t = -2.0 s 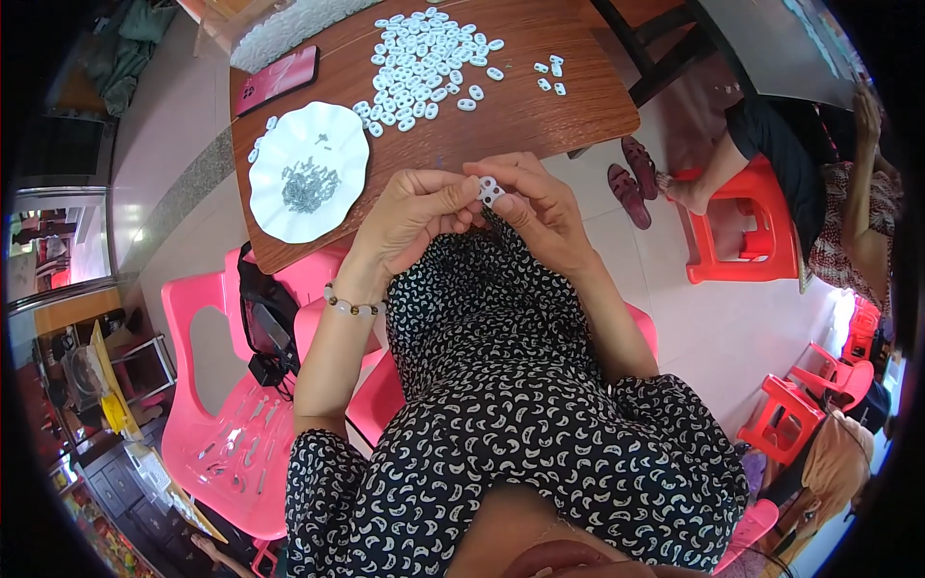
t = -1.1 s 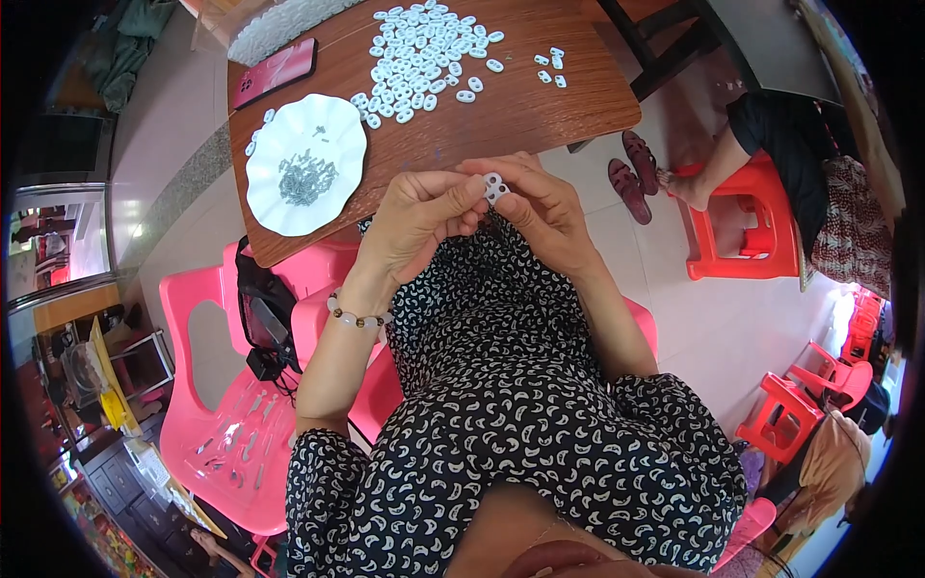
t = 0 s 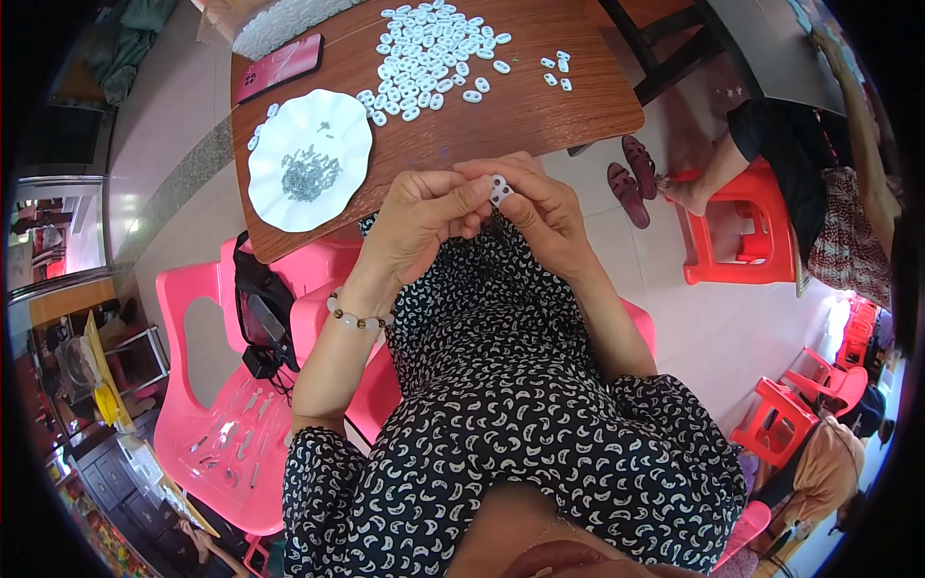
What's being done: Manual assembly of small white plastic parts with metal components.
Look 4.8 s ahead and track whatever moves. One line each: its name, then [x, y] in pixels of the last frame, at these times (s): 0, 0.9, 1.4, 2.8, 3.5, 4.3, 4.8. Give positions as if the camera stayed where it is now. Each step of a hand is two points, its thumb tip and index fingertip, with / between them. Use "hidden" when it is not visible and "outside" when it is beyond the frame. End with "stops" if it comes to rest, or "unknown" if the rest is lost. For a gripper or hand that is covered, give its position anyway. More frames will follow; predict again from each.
white plastic pulley assembly: [499, 189] [505, 193] [511, 183] [524, 168] [523, 168] [503, 167] [524, 139]
left hand: [479, 181]/[488, 199] [487, 189]/[494, 206] [492, 183]/[500, 196] [510, 166]/[520, 181] [505, 162]/[518, 180] [493, 162]/[505, 168] [453, 150]/[465, 156]
right hand: [501, 203]/[474, 171] [499, 205]/[482, 177] [503, 189]/[485, 170] [541, 164]/[500, 150] [545, 166]/[501, 146] [520, 165]/[486, 157] [527, 143]/[503, 137]

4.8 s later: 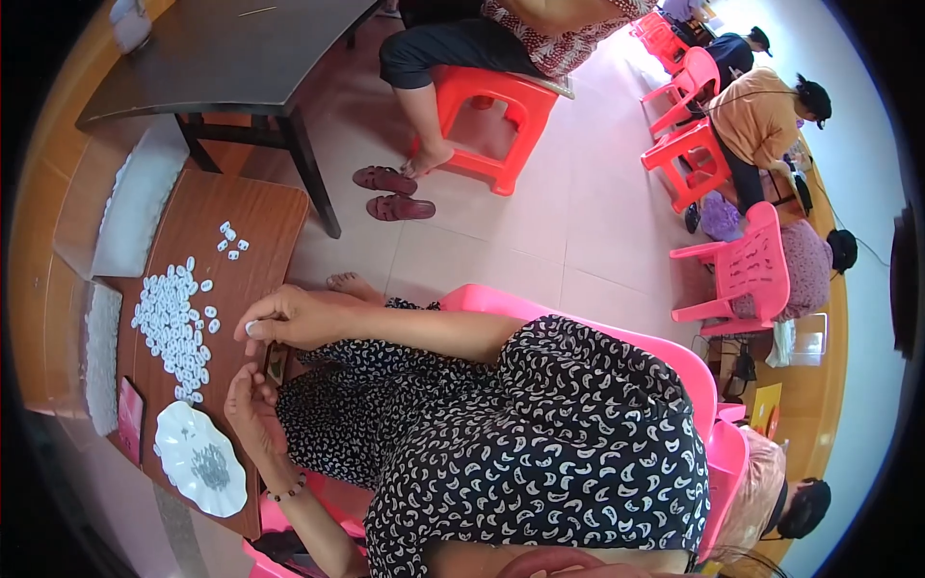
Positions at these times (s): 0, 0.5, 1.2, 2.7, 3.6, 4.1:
white plastic pulley assembly: [252, 328] [247, 305] hidden hidden hidden hidden
left hand: [242, 372]/[253, 365] [238, 375]/[246, 368] [246, 372]/[256, 364] [249, 369]/[261, 359] [253, 392]/[258, 380] [140, 386]/[142, 378]
right hand: [253, 331]/[245, 340] [246, 311]/[239, 321] [248, 305]/[248, 315] [204, 321]/[201, 316] [229, 315]/[227, 307] [269, 326]/[268, 319]

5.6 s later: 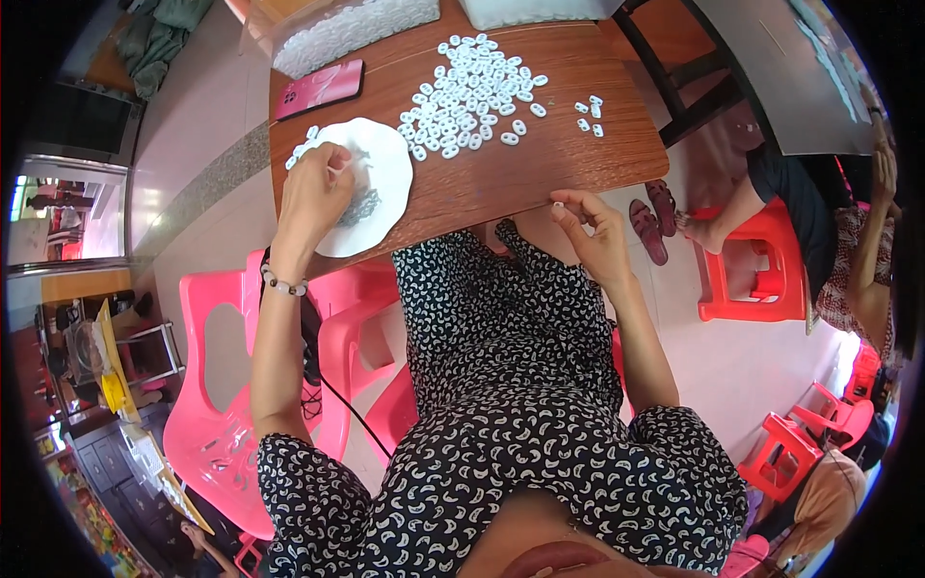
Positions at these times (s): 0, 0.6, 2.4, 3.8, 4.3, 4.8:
small white plastic frame clip: [559, 207] hidden [506, 202] [513, 216] stops
small metal pin: hidden hidden [490, 206] [507, 217] stops
left hand: [348, 171]/[343, 160] [341, 189]/[338, 185] [476, 204]/[486, 208] [506, 220]/[508, 219] [506, 217]/[512, 221] [490, 211]/[502, 221]
right hand: [557, 211]/[556, 198] [506, 192]/[500, 184] [513, 210]/[507, 199] [520, 222]/[522, 227] stops

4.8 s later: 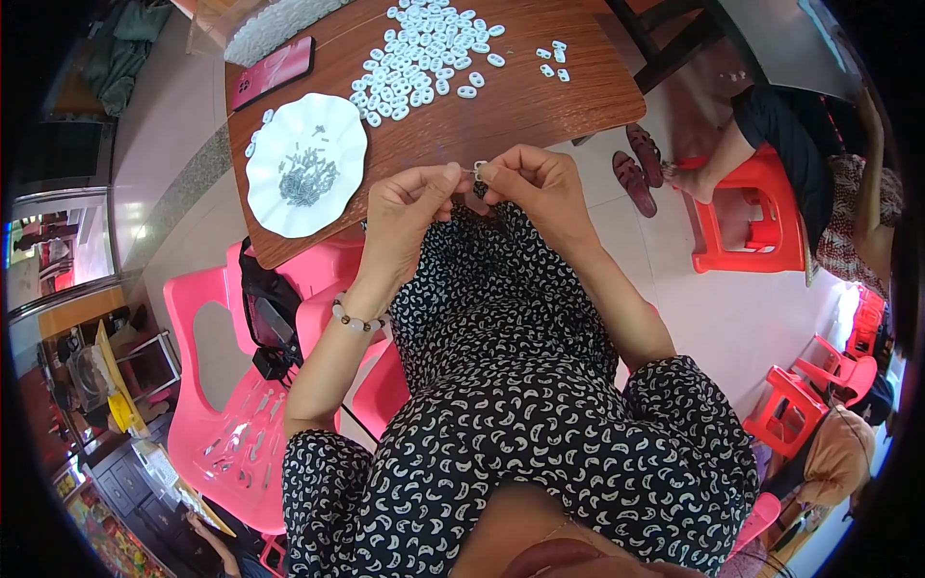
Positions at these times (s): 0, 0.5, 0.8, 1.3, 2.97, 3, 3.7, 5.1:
small white plastic frame clip: [481, 169] [479, 174] [493, 160] [524, 152] [495, 183] [495, 183] [503, 178] [505, 188]
white oval two-hole plastic piece: [467, 91] [467, 91] [467, 91] [466, 94] [482, 187] [483, 189] [477, 172] [496, 184]
small metal pin: [468, 171] [472, 174] [479, 160] [513, 151] hidden hidden hidden hidden
left hand: [449, 167]/[465, 177] [462, 171]/[472, 175] [460, 163]/[469, 155] [469, 99]/[462, 84] [481, 186]/[488, 183] [481, 187]/[488, 184] [462, 174]/[478, 172] [484, 179]/[497, 180]
right hand: [487, 170]/[486, 179] [484, 175]/[484, 182] [500, 160]/[497, 167] [535, 155]/[529, 161] [505, 181]/[501, 190] [504, 181]/[502, 191] [508, 179]/[510, 185] [513, 192]/[511, 194]

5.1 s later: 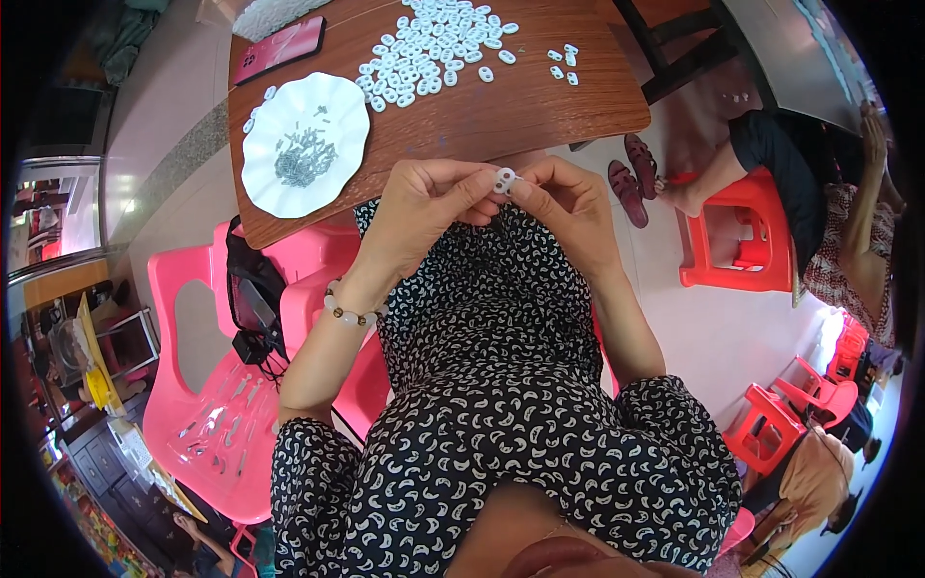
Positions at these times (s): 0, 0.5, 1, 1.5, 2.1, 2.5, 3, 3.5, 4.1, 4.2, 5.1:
small white plastic frame clip: [510, 185] [514, 187] [521, 189] [525, 194] [528, 198] [526, 199] [531, 204] [541, 219] [544, 229] [545, 231] [550, 245]
white oval two-hole plastic piece: [503, 179] [509, 180] [516, 182] [519, 187] [522, 192] [520, 192] [524, 196] [535, 211] [541, 220] [541, 222] [548, 237]
left hand: [491, 174]/[502, 176] [499, 176]/[508, 181] [505, 178]/[514, 180] [508, 183]/[519, 184] [511, 189]/[519, 190] [509, 189]/[519, 192] [510, 190]/[522, 196] [519, 205]/[530, 215] [531, 215]/[536, 230] [534, 216]/[536, 232] [542, 231]/[541, 248]
right hand: [519, 189]/[515, 191] [521, 194]/[517, 194] [527, 197]/[523, 196] [529, 201]/[525, 199] [537, 204]/[531, 205] [532, 207]/[529, 204] [538, 215]/[535, 192] [541, 230]/[521, 189] [544, 243]/[525, 198] [543, 245]/[522, 196] [553, 259]/[517, 207]

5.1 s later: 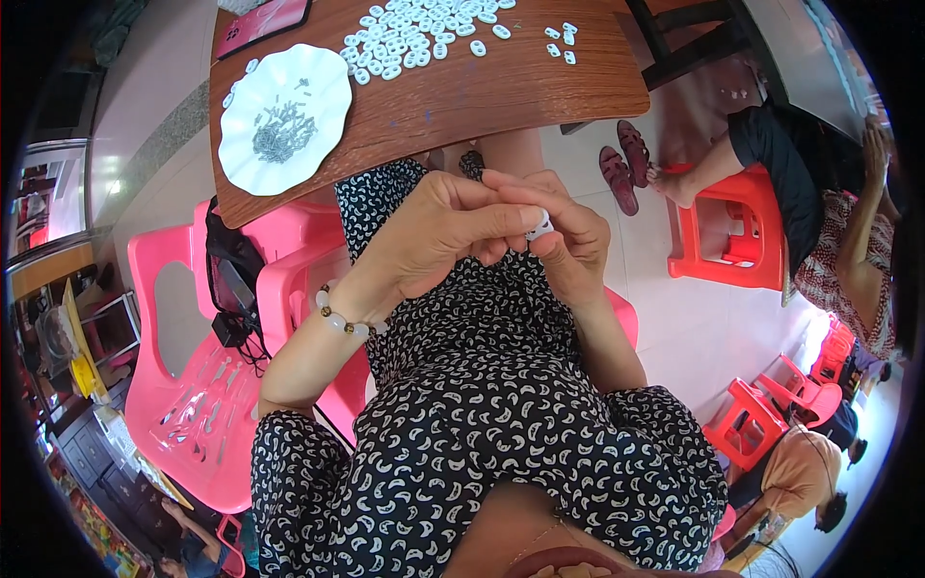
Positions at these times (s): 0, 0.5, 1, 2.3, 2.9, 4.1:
small white plastic frame clip: [541, 230] [544, 236] [536, 197] [520, 155] [495, 145] hidden
white oval two-hole plastic piece: [539, 221] [544, 229] [535, 193] [519, 150] [493, 140] hidden
left hand: [533, 214]/[531, 232] [534, 224]/[535, 238] [518, 189]/[524, 211] [501, 143]/[517, 161] [479, 135]/[496, 155] [434, 112]/[455, 124]
right hand: [545, 245]/[506, 188] [542, 252]/[508, 202] [539, 208]/[499, 175] [549, 142]/[500, 120] [517, 144]/[491, 118] unknown

